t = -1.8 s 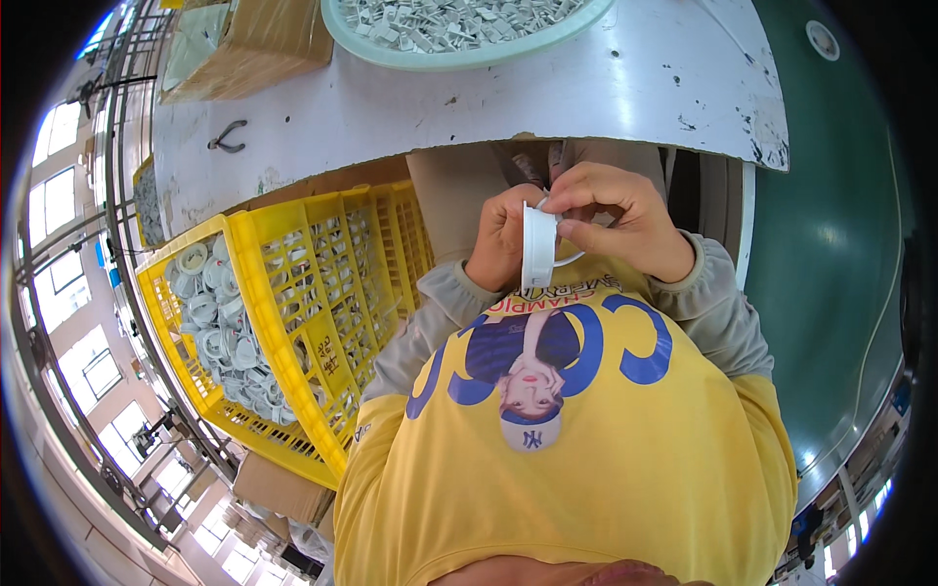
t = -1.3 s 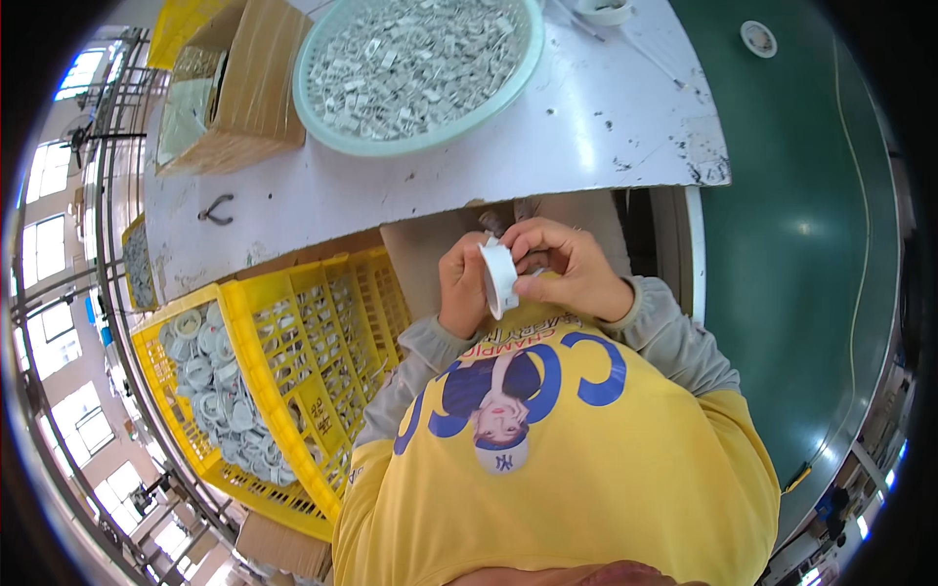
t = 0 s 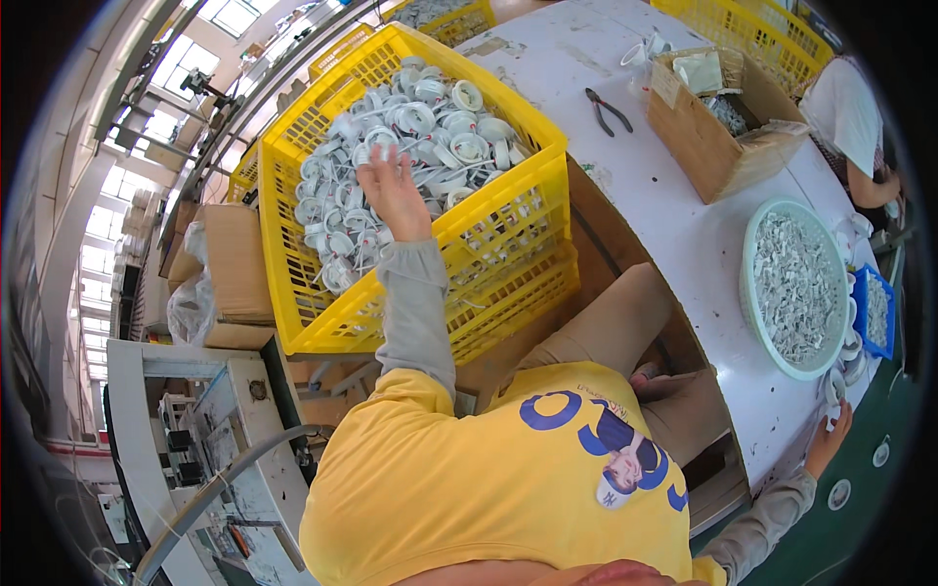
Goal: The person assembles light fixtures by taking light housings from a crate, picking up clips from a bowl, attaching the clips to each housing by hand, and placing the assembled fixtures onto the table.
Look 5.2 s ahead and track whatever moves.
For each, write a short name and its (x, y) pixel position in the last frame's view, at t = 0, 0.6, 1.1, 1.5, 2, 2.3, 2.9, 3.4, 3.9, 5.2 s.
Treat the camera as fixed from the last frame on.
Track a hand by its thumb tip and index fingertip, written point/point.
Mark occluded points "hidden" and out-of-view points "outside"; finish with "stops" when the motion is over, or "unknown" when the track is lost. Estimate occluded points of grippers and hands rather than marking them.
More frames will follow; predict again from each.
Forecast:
round white light housing with wire: (832, 393) (798, 437) (751, 399) (746, 387) (696, 358) (686, 384) (686, 390) (688, 396) (688, 403) (679, 425)
small white spring clip: hidden hidden hidden hidden hidden hidden (757, 377) (723, 394) (711, 392) hidden
left hand: (378, 161)/(373, 162) (625, 250)/(634, 248) (676, 335)/(684, 336) (680, 344)/(686, 348) (686, 343)/(693, 344) (681, 372)/(688, 369) (680, 384)/(687, 374) (682, 392)/(692, 382) (685, 398)/(699, 383) (669, 423)/(680, 410)
right hand: (830, 419)/(845, 401) (788, 456)/(798, 451) (745, 424)/(749, 414) (740, 414)/(742, 403) (712, 394)/(716, 378) (788, 316)/(789, 304) (768, 369)/(762, 367) (727, 405)/(733, 392) (714, 405)/(722, 396) (680, 427)/(687, 418)

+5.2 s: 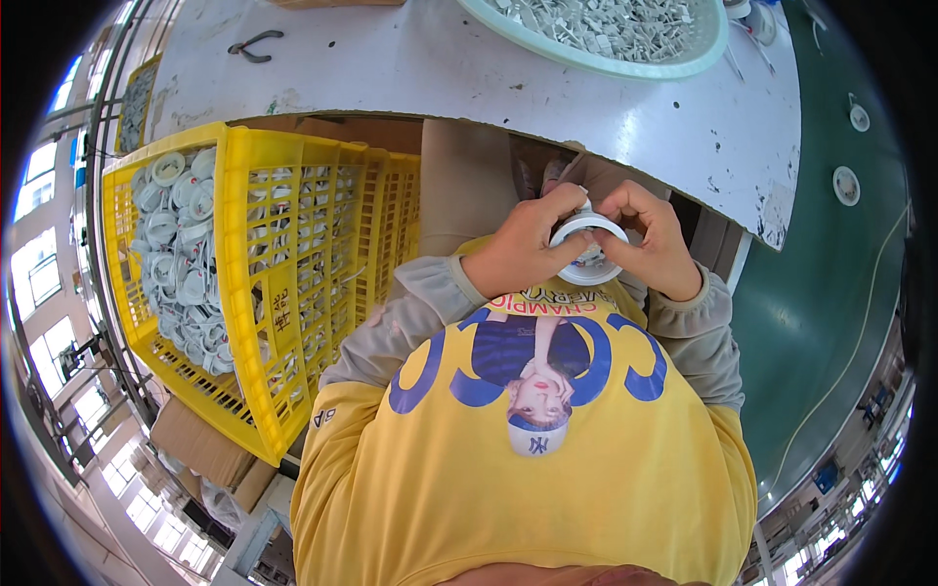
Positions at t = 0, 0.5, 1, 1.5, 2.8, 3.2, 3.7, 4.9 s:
round white light housing with wire: (589, 248) (585, 247) (582, 259) (579, 264) (585, 270) (572, 235) (554, 255) (160, 225)
left hand: (585, 242)/(587, 217) (581, 218)/(582, 211) (581, 222)/(578, 223) (582, 227)/(577, 228) (587, 234)/(581, 239) (554, 197)/(569, 212) (536, 211)/(577, 229) (171, 237)/(169, 217)
right hand: (602, 238)/(602, 221) (598, 234)/(600, 219) (596, 248)/(608, 241) (594, 254)/(609, 249) (596, 259)/(606, 254) (595, 239)/(597, 225) (581, 246)/(572, 221) (723, 41)/(729, 29)

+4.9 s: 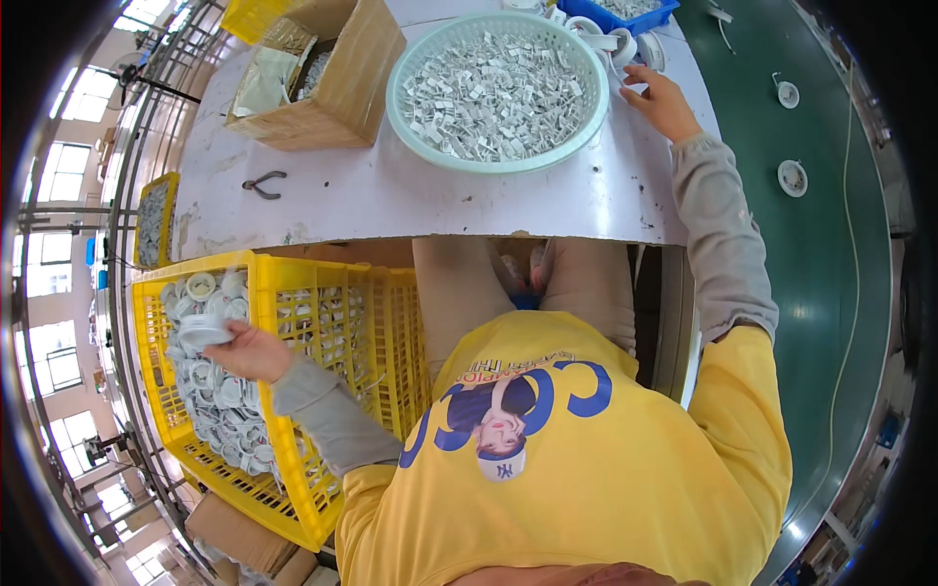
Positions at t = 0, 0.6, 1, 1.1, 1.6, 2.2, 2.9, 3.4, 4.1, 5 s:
round white light housing with wire: (621, 47) (639, 38) (598, 236) (588, 244) (537, 293) (512, 280) (514, 276) (526, 279) (534, 277) (535, 299)
small white spring clip: hidden hidden hidden hidden hidden hidden hidden (501, 93) (544, 165) (541, 262)
left hand: (215, 343)/(211, 327) (280, 292)/(279, 282) (425, 229)/(445, 220) (467, 229)/(499, 231) (536, 276)/(543, 266) (506, 265)/(509, 262) (511, 270)/(514, 262) (521, 269)/(525, 265) (528, 269)/(533, 264) (534, 286)/(542, 278)
right hand: (624, 89)/(626, 74) (647, 102)/(644, 94) (614, 273)/(608, 266) (600, 282)/(594, 276) (578, 299)/(571, 291) (551, 149)/(547, 143) (494, 102)/(493, 97) (514, 104)/(504, 92) (553, 163)/(533, 158) (550, 264)/(540, 265)

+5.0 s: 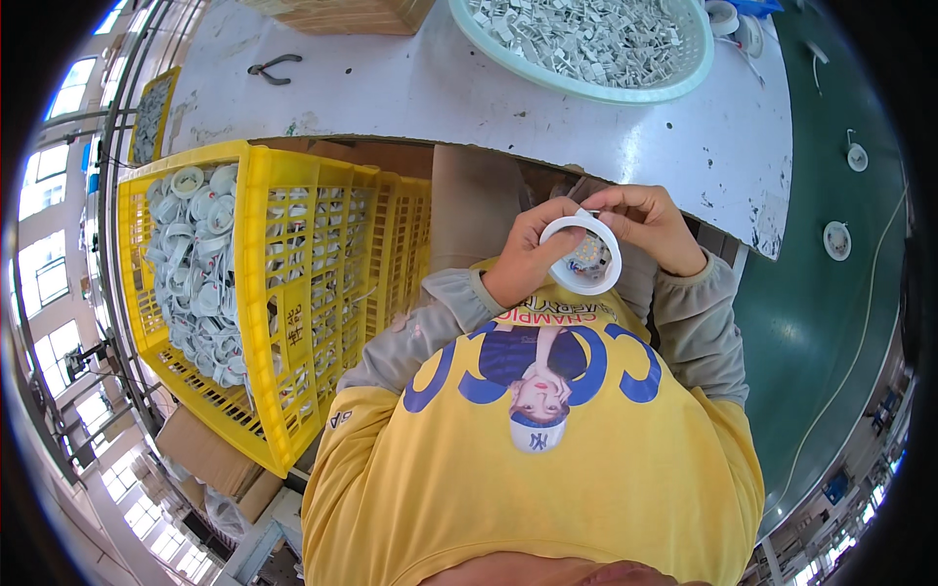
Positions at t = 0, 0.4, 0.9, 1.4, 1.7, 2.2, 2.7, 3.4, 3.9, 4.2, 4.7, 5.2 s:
round white light housing with wire: (580, 253) (588, 248) (596, 256) (599, 259) (603, 259) (604, 252) (606, 250) (604, 258) (601, 263) (604, 266) (604, 255) (587, 239)
left hand: (577, 236)/(588, 230) (585, 230)/(592, 227) (596, 234)/(598, 222) (597, 241)/(603, 225) (600, 241)/(606, 226) (599, 236)/(608, 222) (594, 234)/(599, 216) (607, 241)/(599, 237) (604, 235)/(597, 239) (609, 237)/(599, 241) (608, 230)/(608, 236) (575, 201)/(593, 216)
right hand: (602, 217)/(589, 215) (611, 209)/(599, 205) (618, 233)/(608, 221) (621, 241)/(618, 230) (624, 243)/(618, 233) (634, 241)/(623, 220) (614, 243)/(616, 240) (617, 252)/(622, 250) (615, 253)/(623, 248) (620, 255)/(631, 250) (619, 245)/(627, 245) (618, 225)/(605, 195)

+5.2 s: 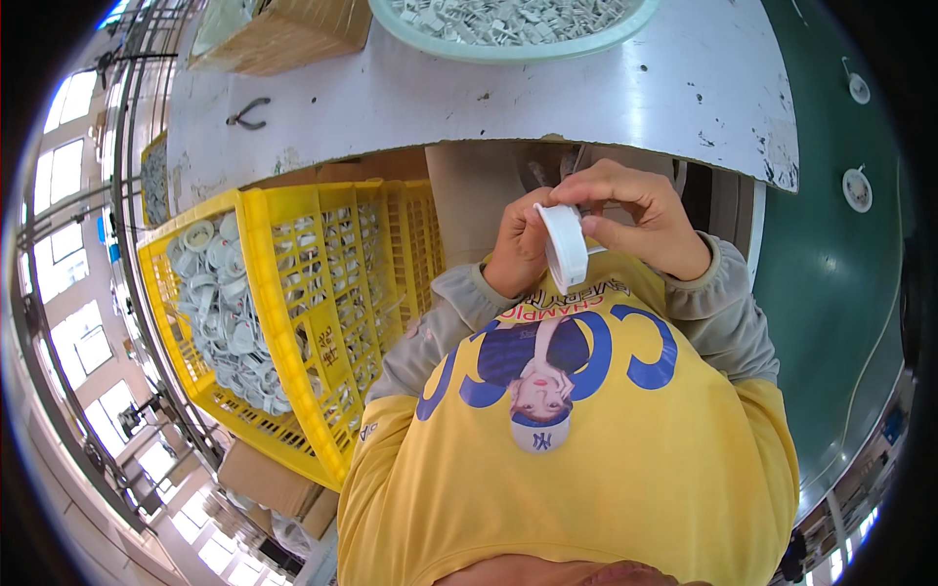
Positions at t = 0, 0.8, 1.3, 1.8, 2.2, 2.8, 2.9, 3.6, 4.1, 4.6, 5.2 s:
round white light housing with wire: (563, 245) (566, 225) (395, 194) hidden hidden hidden hidden hidden hidden hidden hidden
round white light housing with wire: (857, 189) (857, 189) (857, 189) (856, 179) (832, 170) (637, 215) (631, 224) (587, 210) (507, 197) (538, 195) (566, 204)
small white spring clip: hidden hidden hidden hidden hidden hidden hidden hidden hidden outside (597, 110)
left hand: (542, 209)/(572, 213) (534, 183)/(571, 193) (344, 185)/(378, 171) (212, 323)/(210, 319) (332, 182)/(346, 161) (569, 180)/(588, 148) (588, 194)/(598, 148) (584, 190)/(576, 173) (520, 196)/(552, 176) (539, 175)/(562, 168) (555, 180)/(558, 181)
right hand: (593, 225)/(571, 198) (589, 243)/(592, 206) (844, 127)/(847, 109) (863, 183)/(866, 173) (843, 165)/(838, 134) (638, 179)/(611, 171) (622, 187)/(599, 183) outside (570, 1)/outside outside (614, 119)/(611, 110)

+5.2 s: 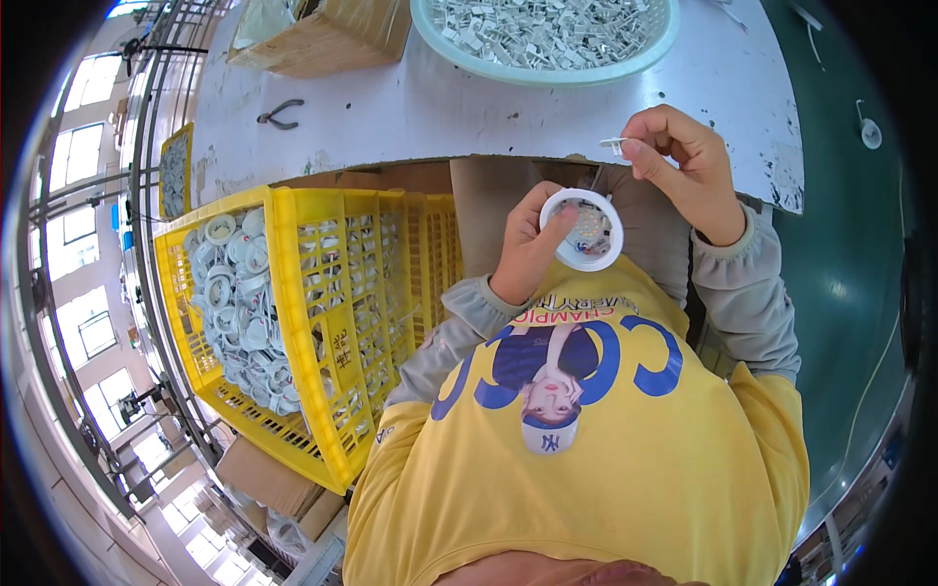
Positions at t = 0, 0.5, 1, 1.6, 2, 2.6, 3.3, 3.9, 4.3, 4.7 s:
round white light housing with wire: (582, 230) (608, 236) (615, 248) (621, 260) (621, 264) (617, 266) (605, 274) (604, 276) (588, 247) (577, 266)
left hand: (573, 208)/(576, 208) (610, 226)/(599, 220) (617, 235)/(615, 214) (624, 248)/(623, 225) (623, 255)/(621, 230) (616, 257)/(615, 235) (608, 238)/(605, 246) (607, 235)/(602, 246) (577, 223)/(591, 224) (542, 234)/(595, 233)
right hand: (629, 153)/(626, 145) (627, 203)/(624, 204) (636, 216)/(628, 211) (646, 230)/(639, 226) (654, 241)/(643, 235) (630, 253)/(635, 247) (624, 265)/(631, 257) (620, 264)/(625, 258) (614, 245)/(611, 234) (600, 248)/(579, 224)

